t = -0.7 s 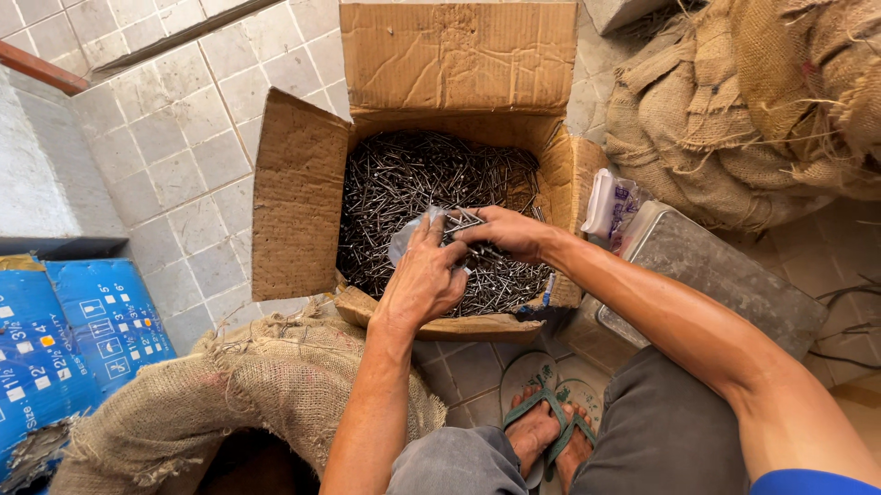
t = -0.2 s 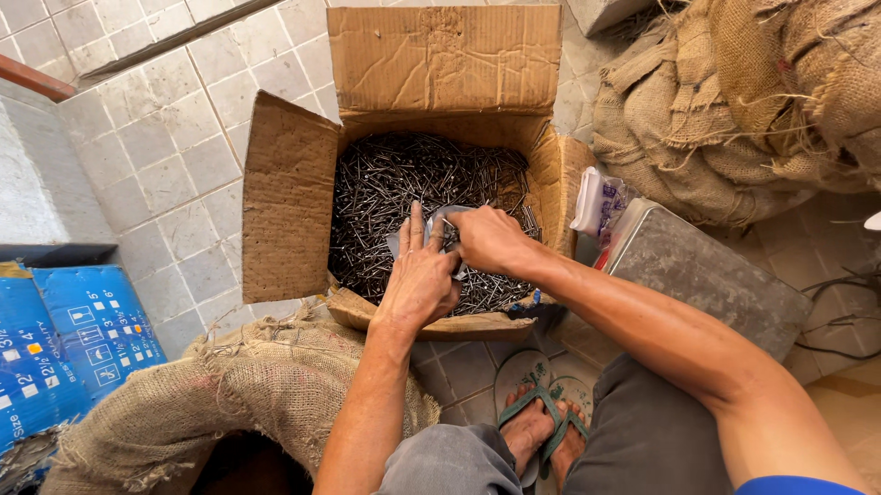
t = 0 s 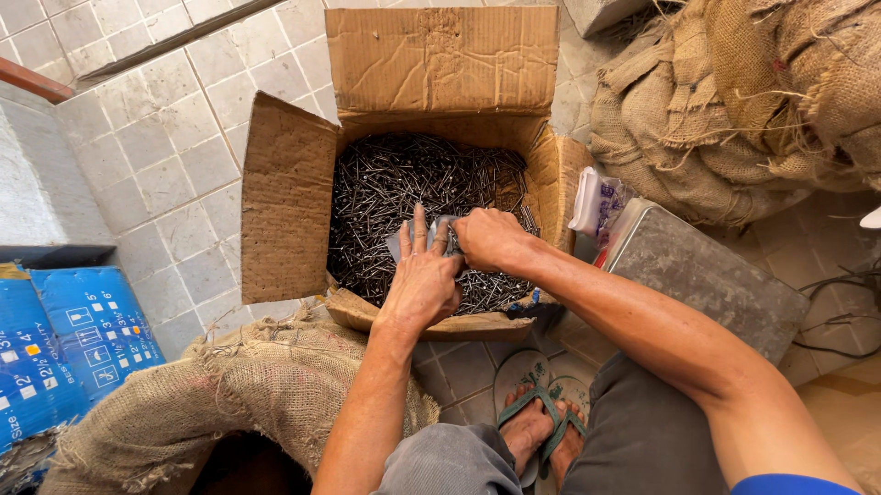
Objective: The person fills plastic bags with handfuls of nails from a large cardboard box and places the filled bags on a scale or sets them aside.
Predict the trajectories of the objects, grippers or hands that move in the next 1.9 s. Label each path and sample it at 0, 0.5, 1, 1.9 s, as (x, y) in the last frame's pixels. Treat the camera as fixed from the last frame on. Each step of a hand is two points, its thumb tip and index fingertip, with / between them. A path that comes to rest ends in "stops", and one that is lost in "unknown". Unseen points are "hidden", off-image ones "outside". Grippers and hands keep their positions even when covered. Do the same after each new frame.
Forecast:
small clear plastic bag: (428, 239) (438, 249) (450, 265) (474, 239)
left hand: (451, 296)/(460, 279) (446, 292)/(457, 273) (440, 273)/(442, 265) (462, 284)/(464, 275)
right hand: (468, 262)/(468, 250) (451, 230)/(437, 221) (466, 269)/(452, 257) (511, 271)/(512, 267)

